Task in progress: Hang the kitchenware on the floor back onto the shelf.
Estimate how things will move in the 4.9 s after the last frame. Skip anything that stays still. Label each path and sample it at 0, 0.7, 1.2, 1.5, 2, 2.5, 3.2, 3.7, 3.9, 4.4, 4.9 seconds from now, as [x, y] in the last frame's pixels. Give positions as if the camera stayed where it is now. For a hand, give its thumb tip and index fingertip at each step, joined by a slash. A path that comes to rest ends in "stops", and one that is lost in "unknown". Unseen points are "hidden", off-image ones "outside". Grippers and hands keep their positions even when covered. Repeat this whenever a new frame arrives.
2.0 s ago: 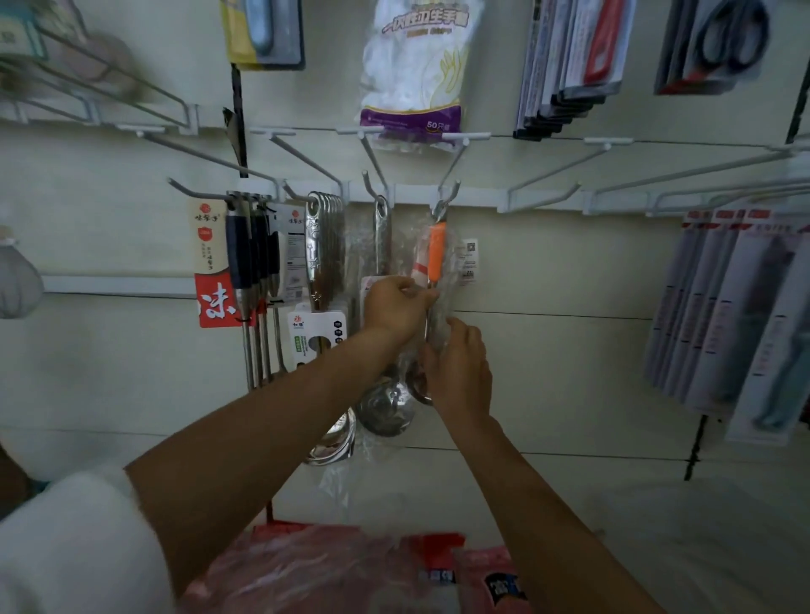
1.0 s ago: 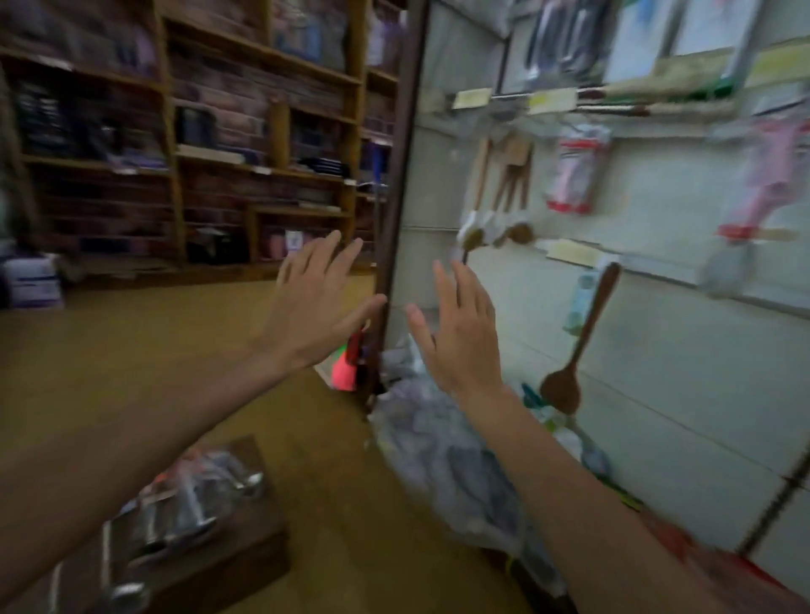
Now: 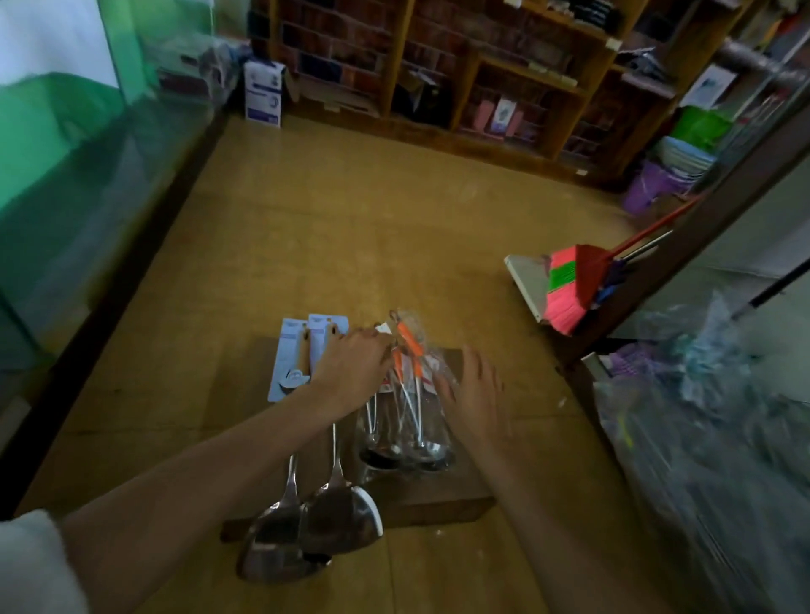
orange-handled ladle in plastic wrap: [428, 362] [437, 375] [482, 329] [695, 327] hidden hidden hidden hidden hidden hidden hidden
left hand: [391, 354]/[393, 337] [397, 386]/[389, 394] [511, 315]/[497, 315] outside unknown
right hand: [437, 368]/[467, 344] [443, 419]/[464, 405] [516, 411]/[544, 388] [749, 469]/[777, 433] unknown

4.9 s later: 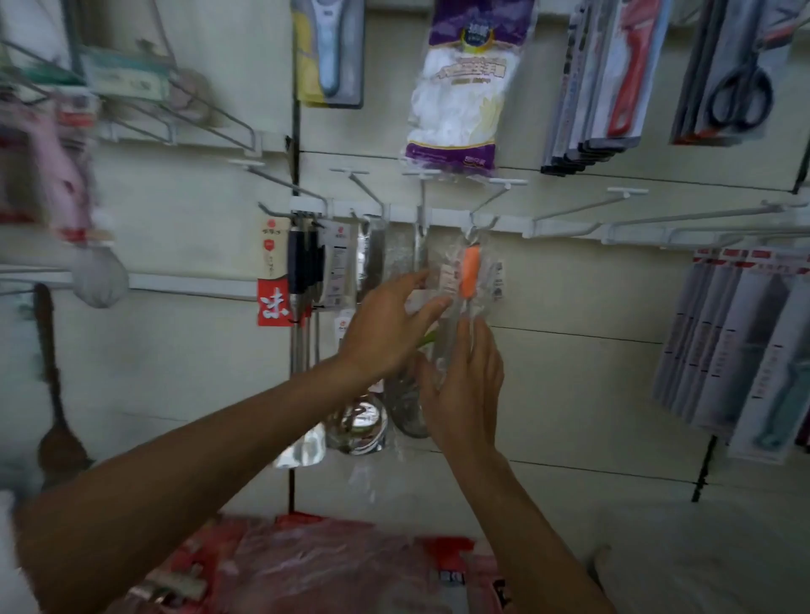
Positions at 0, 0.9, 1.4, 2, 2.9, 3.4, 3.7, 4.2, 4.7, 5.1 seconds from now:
orange-handled ladle in plastic wrap: hidden hidden hidden hidden hidden hidden hidden outside [232, 379] [439, 362]

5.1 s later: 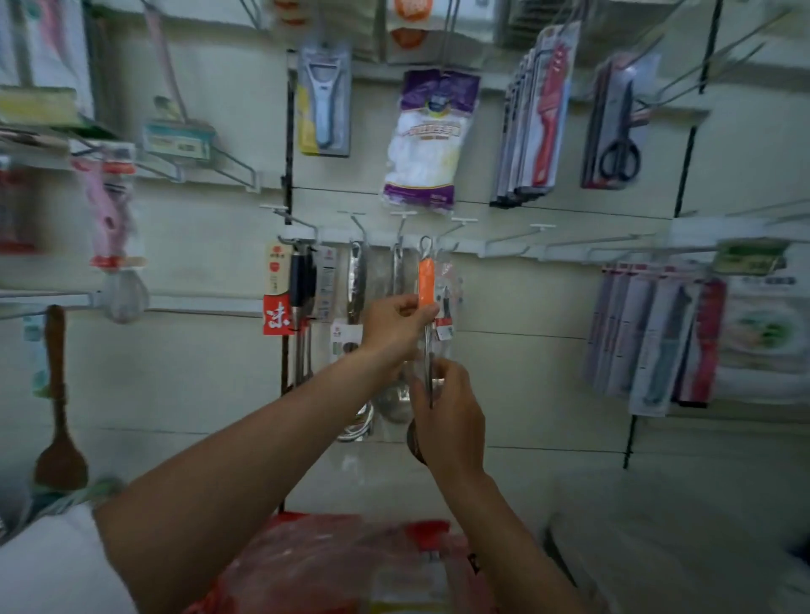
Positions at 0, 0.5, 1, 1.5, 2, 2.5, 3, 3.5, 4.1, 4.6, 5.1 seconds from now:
orange-handled ladle in plastic wrap: [428, 346] [455, 332] [444, 332] [439, 320] [435, 326] stops
left hand: [434, 306]/[432, 305] [463, 296]/[460, 295] [452, 299]/[448, 300] [445, 299]/[440, 300] [295, 331]/[274, 290] outside unknown
right hand: [415, 374]/[430, 366] [447, 352]/[455, 350] [441, 350]/[447, 345] [428, 350]/[444, 334] [330, 319]/[360, 285] outside unknown

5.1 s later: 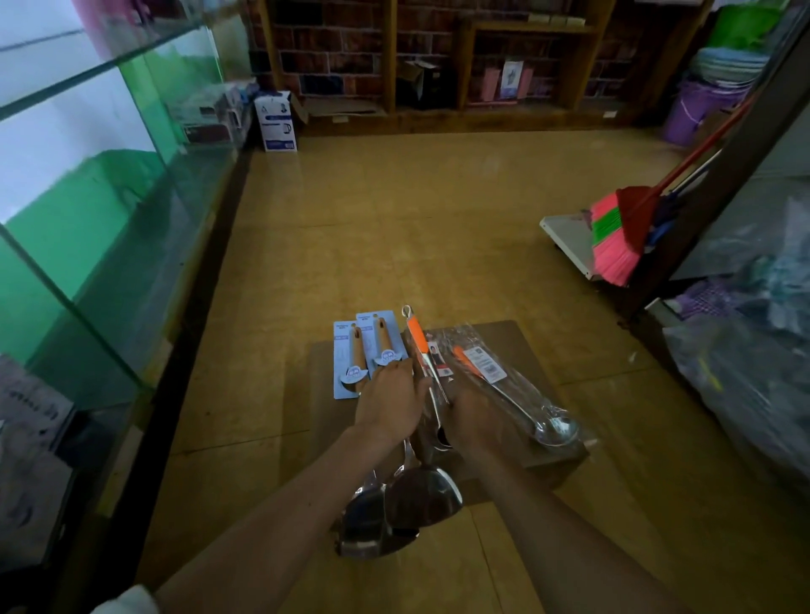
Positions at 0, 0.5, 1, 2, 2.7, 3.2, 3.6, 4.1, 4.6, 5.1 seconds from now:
orange-handled steel ladle, unwrapped: [432, 375] [440, 343] [531, 319] hidden hidden hidden hidden hidden hidden hidden
left hand: [428, 373]/[417, 373] [436, 323]/[439, 326] [536, 291]/[535, 293] unknown
right hand: [445, 394]/[455, 382] [455, 380]/[462, 391] [540, 374]/[553, 387] unknown

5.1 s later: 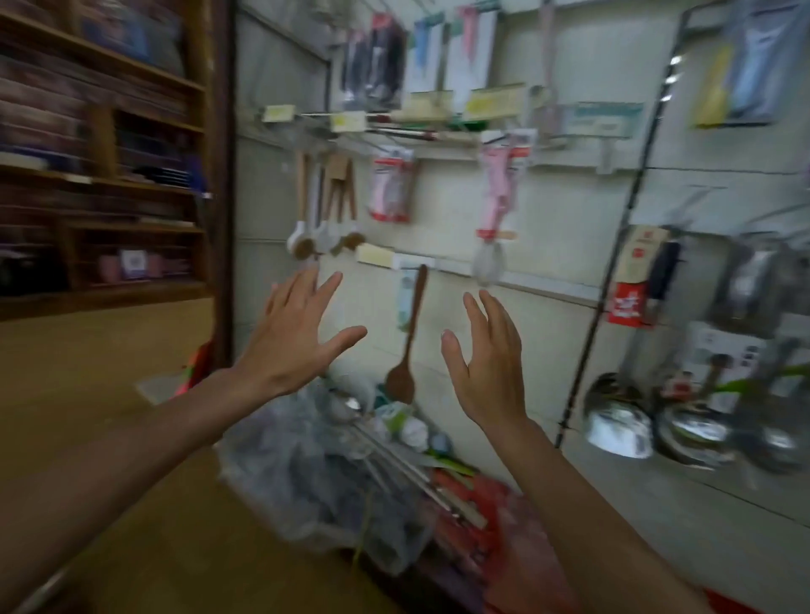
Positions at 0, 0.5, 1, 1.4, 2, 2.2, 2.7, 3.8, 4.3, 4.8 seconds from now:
orange-handled ladle with picture tag: hidden outside outside outside outside outside outside [127, 392] [531, 348] outside
left hand: [361, 326]/[337, 270] outside outside outside outside outside outside [114, 375]/[121, 372] [543, 329]/[547, 327] outside
right hand: [449, 332]/[465, 299] [92, 358]/[133, 319] outside outside outside outside outside [108, 425]/[127, 424] [527, 381]/[538, 382] outside

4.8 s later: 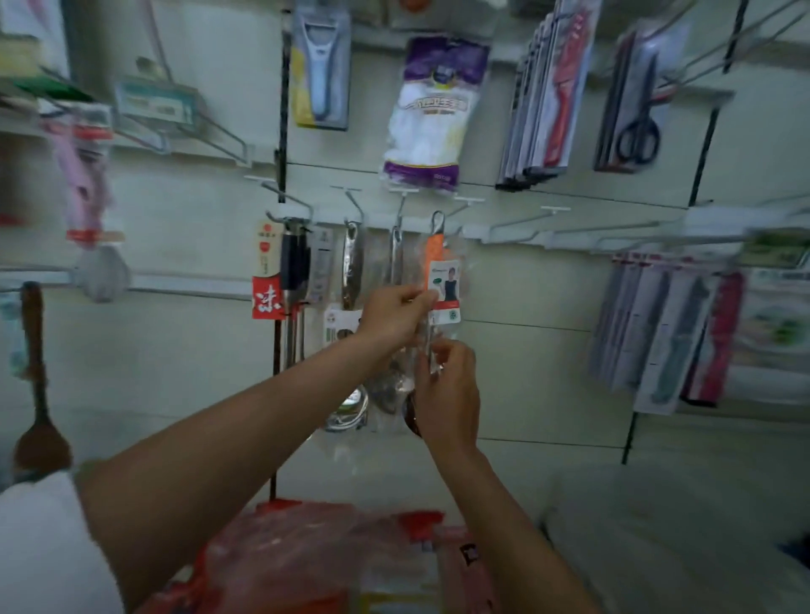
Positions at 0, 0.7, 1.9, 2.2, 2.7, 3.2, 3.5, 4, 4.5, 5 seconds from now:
left hand: [434, 294]/[437, 298] [446, 296]/[449, 304] [398, 328]/[388, 308] [307, 347]/[294, 308] outside unknown
right hand: [424, 349]/[434, 351] [437, 348]/[446, 347] [431, 344]/[446, 330] [368, 339]/[391, 317] outside unknown

